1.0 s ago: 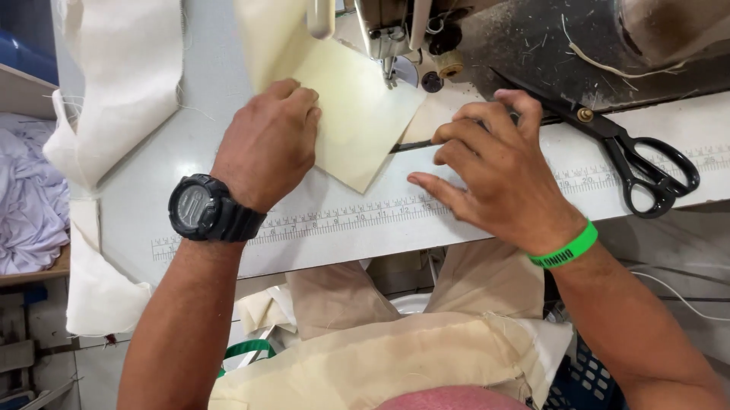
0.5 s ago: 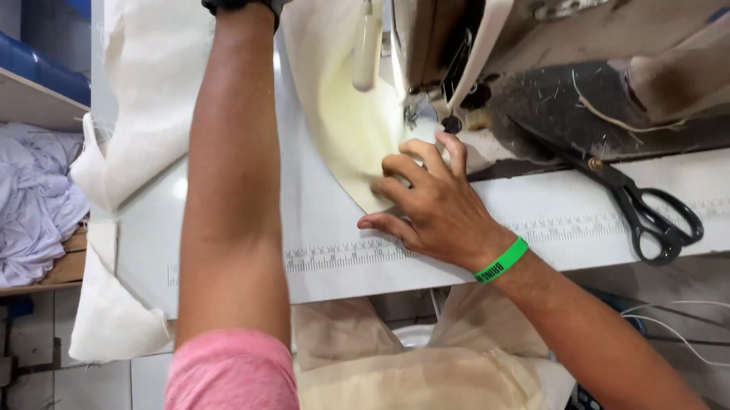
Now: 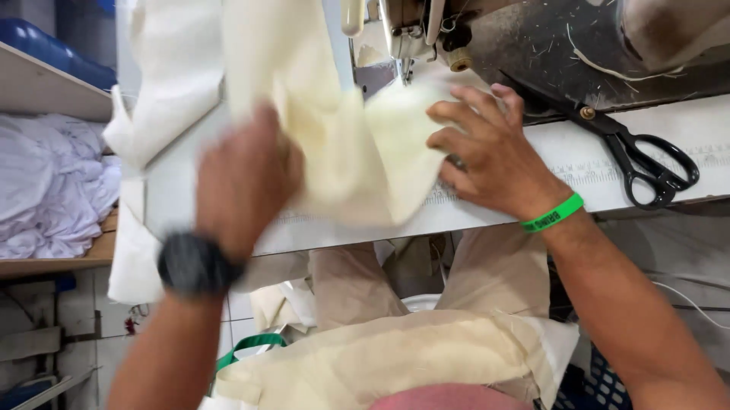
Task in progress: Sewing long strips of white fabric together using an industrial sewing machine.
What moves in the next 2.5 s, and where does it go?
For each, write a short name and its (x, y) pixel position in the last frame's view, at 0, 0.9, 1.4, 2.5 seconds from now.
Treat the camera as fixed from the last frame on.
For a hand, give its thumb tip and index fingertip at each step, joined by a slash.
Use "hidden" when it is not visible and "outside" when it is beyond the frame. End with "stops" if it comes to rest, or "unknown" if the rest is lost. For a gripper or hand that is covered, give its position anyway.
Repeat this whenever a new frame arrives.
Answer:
long cream fabric strip: (336, 148) (338, 253) (329, 236) (333, 214)
black tailor's scissors: (608, 129) (608, 129) (608, 129) (518, 82)
left hand: (282, 145)/(270, 139) (139, 358)/(118, 346) (114, 299)/(83, 276) (256, 175)/(249, 146)
right hand: (448, 162)/(437, 147) (462, 172)/(437, 141) (445, 183)/(433, 153) (532, 89)/(526, 82)

